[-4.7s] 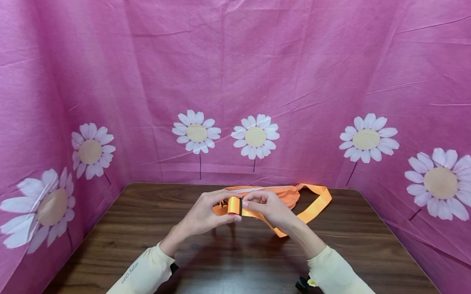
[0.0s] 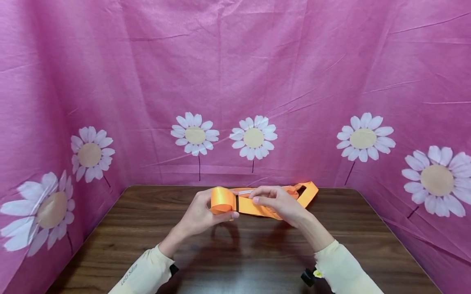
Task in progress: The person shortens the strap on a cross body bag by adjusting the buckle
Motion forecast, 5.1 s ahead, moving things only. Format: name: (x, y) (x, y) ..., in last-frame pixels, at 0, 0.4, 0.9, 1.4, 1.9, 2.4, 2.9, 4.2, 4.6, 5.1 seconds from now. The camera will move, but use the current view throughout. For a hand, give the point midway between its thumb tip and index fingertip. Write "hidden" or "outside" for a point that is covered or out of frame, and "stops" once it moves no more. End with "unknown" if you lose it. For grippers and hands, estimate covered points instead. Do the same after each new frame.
orange cross body bag: (261, 206) (259, 205) (260, 206) (263, 196) (263, 195) (259, 205) (259, 206) (257, 205) (258, 208) (258, 211)
left hand: (240, 209) (237, 204) (241, 208) (244, 216) (246, 218) (243, 210) (233, 202) (223, 199) (240, 202) (258, 204)
right hand: (256, 202) (260, 203) (255, 204) (247, 214) (250, 215) (259, 201) (276, 190) (286, 183) (271, 194) (261, 207)

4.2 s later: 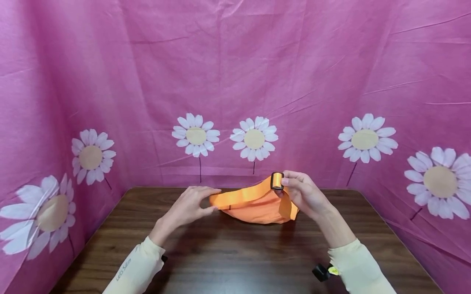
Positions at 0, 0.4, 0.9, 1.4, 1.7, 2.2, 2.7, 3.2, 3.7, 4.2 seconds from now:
left hand: (224, 202) (241, 204) (259, 207) (255, 205) stops
right hand: (287, 186) (272, 197) (262, 210) (264, 204) (262, 204) (260, 202) (266, 203) (262, 202) (268, 202) (268, 200)

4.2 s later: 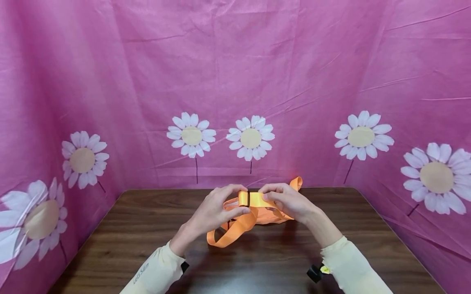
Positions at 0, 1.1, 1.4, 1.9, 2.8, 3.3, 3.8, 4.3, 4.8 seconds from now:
right hand: (265, 200) (267, 201) (265, 202) (263, 203) (261, 201) (271, 200) (268, 201) (261, 204) (256, 209)

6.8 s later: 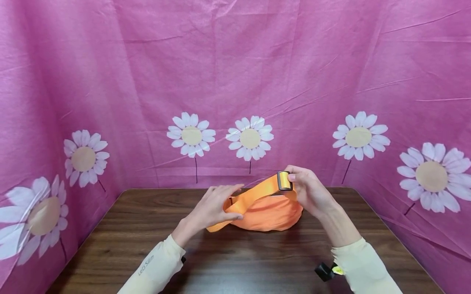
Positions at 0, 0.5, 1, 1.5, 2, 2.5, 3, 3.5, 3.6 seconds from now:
orange cross body bag: (263, 213) (264, 218) (262, 218) (247, 214) stops
left hand: (248, 203) (234, 195) (219, 198) (204, 195) (233, 197) (265, 201) (262, 201) (262, 205) (263, 206)
right hand: (293, 180) (311, 166) (329, 162) (313, 173) (290, 184) (270, 199) (269, 199) (271, 204) (270, 204)

